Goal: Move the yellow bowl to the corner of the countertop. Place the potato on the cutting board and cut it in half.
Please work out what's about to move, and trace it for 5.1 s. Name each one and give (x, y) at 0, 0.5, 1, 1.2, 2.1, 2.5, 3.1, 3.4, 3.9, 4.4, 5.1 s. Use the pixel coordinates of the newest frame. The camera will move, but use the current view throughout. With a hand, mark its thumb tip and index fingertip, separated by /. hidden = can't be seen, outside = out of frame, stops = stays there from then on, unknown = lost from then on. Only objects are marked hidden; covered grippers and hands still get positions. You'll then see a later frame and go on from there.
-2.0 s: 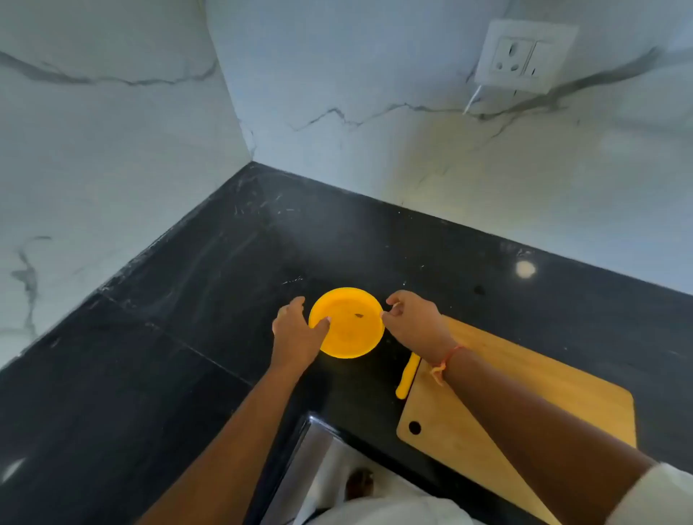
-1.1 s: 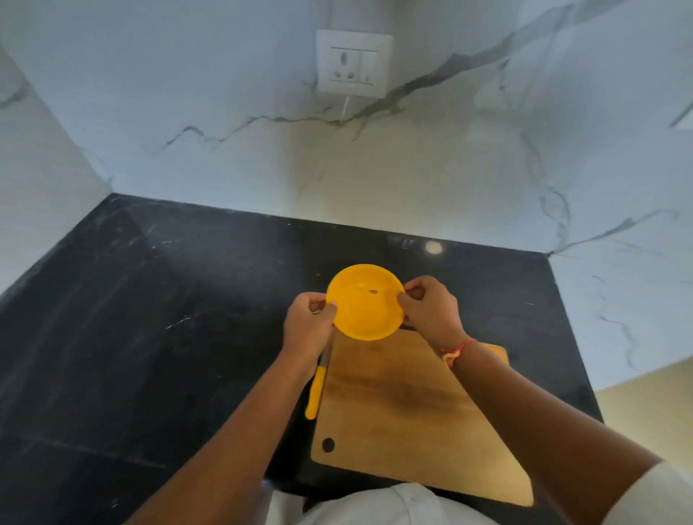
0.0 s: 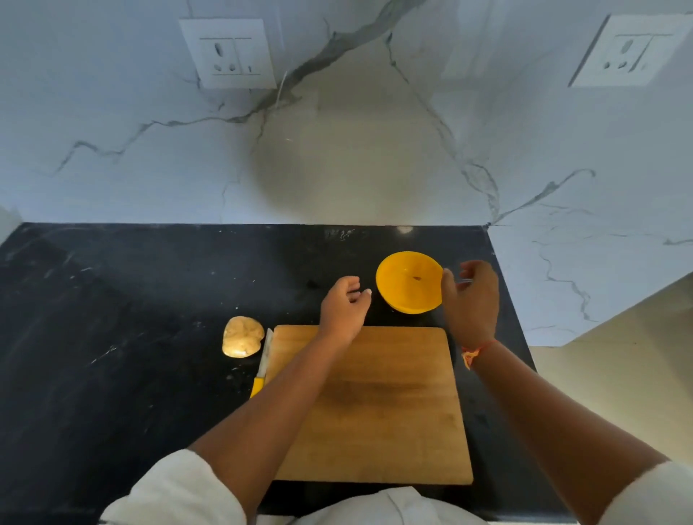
yellow-handled knife: (260, 376) (260, 376) (260, 376) (262, 382) (284, 353) (342, 353) (370, 325) (366, 326) (363, 331) (359, 334) (356, 369)
potato: (243, 337) (247, 335) (242, 337) (230, 342) (211, 344) (292, 358) (325, 343) (324, 347) (324, 359) (333, 370) (325, 390)
left hand: (366, 291)/(358, 278) (253, 338)/(239, 304) (249, 360)/(237, 313) (240, 362)/(222, 318) (230, 363)/(216, 326) (309, 360)/(296, 335) (341, 342)/(319, 325) (336, 343)/(320, 330) (343, 363)/(326, 330) (355, 384)/(339, 351) (330, 392)/(325, 363)
right hand: (447, 270)/(458, 267) (258, 363)/(271, 368) (243, 387)/(268, 374) (244, 389)/(264, 375) (279, 364)/(278, 366) (342, 356)/(337, 368) (364, 334)/(364, 332) (357, 339)/(359, 339) (357, 342)/(356, 343) (356, 350)/(356, 345) (349, 386)/(348, 379)

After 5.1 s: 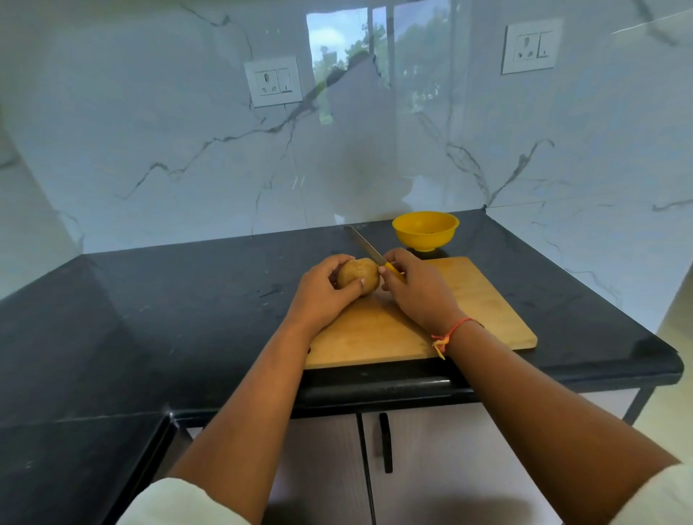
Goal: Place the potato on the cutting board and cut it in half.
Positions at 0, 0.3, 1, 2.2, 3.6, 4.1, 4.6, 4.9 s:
yellow-handled knife: (387, 265) (386, 265) (386, 268) (388, 265) (371, 265) (362, 255) (353, 253) (352, 253)
left hand: (364, 278)/(356, 257) (358, 267)/(348, 254) (348, 267)/(346, 261) (363, 273)/(340, 251) (363, 279)/(339, 250) stops
right hand: (382, 268)/(380, 266) (380, 269)/(380, 265) (379, 267)/(376, 285) (388, 265)/(380, 269) (369, 262)/(379, 281) (370, 250)/(382, 269) (363, 244)/(375, 265) (364, 252)/(376, 264)

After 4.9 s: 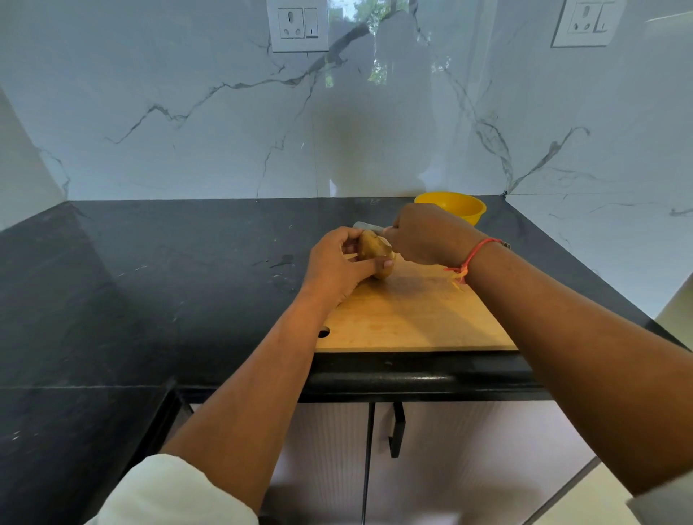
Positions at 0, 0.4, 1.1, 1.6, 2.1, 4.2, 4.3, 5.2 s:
yellow-handled knife: (380, 231) (382, 234) (384, 239) (388, 242) (392, 245) hidden (393, 263) (390, 270)
right hand: (392, 231)/(405, 245) (393, 232)/(402, 249) (386, 255)/(398, 257) (395, 263)/(398, 265) (408, 273)/(405, 271) unknown

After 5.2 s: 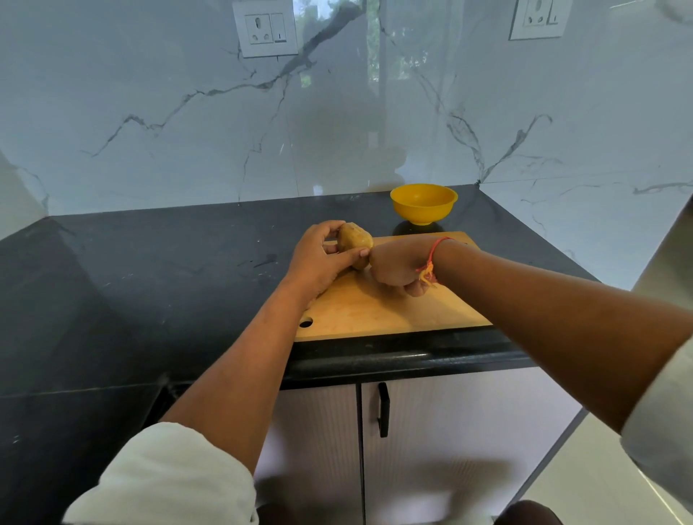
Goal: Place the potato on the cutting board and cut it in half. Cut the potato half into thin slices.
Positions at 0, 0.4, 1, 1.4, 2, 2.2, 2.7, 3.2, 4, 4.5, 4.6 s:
yellow-handled knife: (367, 260) (373, 259) (366, 261) (373, 263) (383, 267) (391, 269) (397, 233) (399, 232) (425, 221) (398, 219) (390, 225)
potato: (354, 244) (355, 243) (353, 242) (355, 242) (350, 244) (345, 247) (342, 244) (339, 249) (352, 249) stops
cut potato half: hidden hidden hidden hidden (382, 250) (382, 250) (382, 250) (382, 250) (401, 249) stops
left hand: (366, 250)/(345, 222) (366, 250)/(346, 222) (364, 250)/(347, 222) (366, 250)/(348, 222) (363, 247)/(343, 223) (355, 246)/(340, 225) (336, 231)/(339, 225) (325, 230)/(339, 231) (367, 247)/(350, 223) (373, 255)/(351, 220) (371, 256)/(345, 218)
right hand: (387, 284)/(381, 284) (387, 281)/(380, 285) (378, 279)/(380, 287) (388, 278)/(377, 272) (413, 289)/(413, 299) (414, 287)/(421, 299) (401, 243)/(409, 250) (373, 254)/(401, 246) (406, 226)/(417, 238) (405, 220)/(398, 241) (396, 225)/(394, 245)

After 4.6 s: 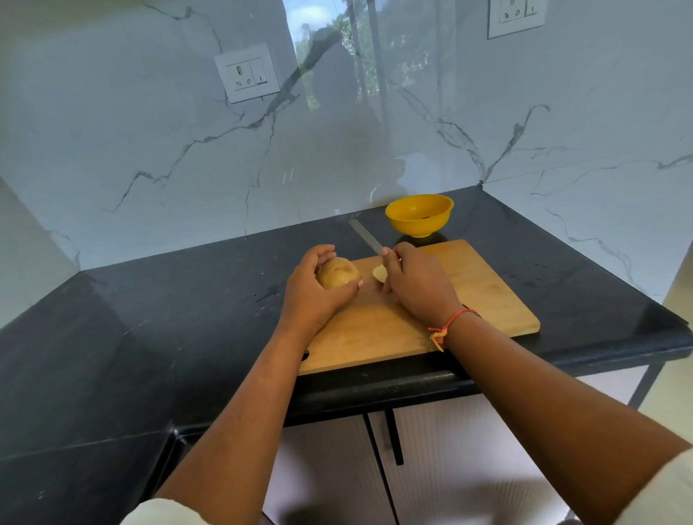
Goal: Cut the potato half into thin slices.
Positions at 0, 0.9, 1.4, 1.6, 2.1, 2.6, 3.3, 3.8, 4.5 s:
yellow-handled knife: (379, 248) (376, 272) (363, 275) (358, 272) (353, 267) (356, 275) (363, 295) (369, 304) (371, 285)
potato: (339, 275) (338, 288) stops
left hand: (362, 282)/(334, 246) (347, 293)/(331, 265) (349, 290)/(334, 266) (349, 290)/(334, 265) (346, 296)/(334, 269) stops
right hand: (385, 247)/(386, 266) (380, 271)/(380, 282) (370, 272)/(373, 283) (368, 267)/(371, 276) (364, 265)/(371, 274) (362, 276)/(368, 277) (371, 303)/(377, 297) (384, 326)/(390, 322) (368, 287)/(380, 294)

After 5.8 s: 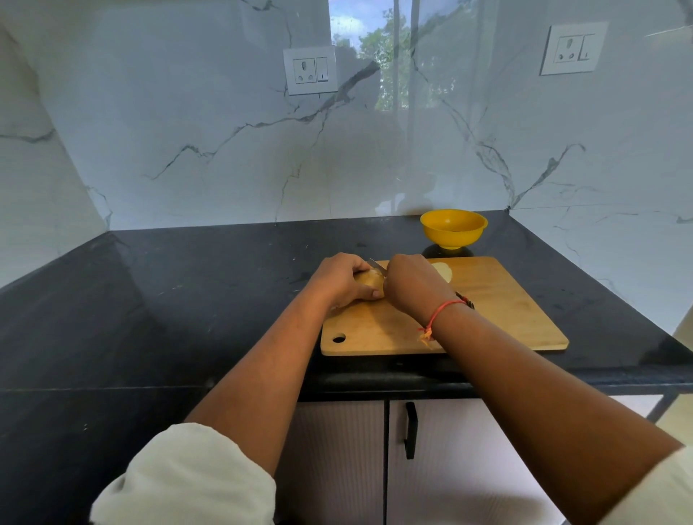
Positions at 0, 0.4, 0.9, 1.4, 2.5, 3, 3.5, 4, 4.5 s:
yellow-handled knife: (381, 270) (390, 285) (400, 301) (409, 303) (381, 277) (376, 273) (391, 299) (399, 304) (394, 288)
right hand: (385, 283)/(394, 277) (397, 296)/(405, 289) (415, 332)/(420, 319) (425, 327)/(421, 317) (387, 297)/(394, 286) (380, 285)/(391, 284) (403, 316)/(408, 313) (419, 331)/(413, 318) (403, 294)/(407, 297)

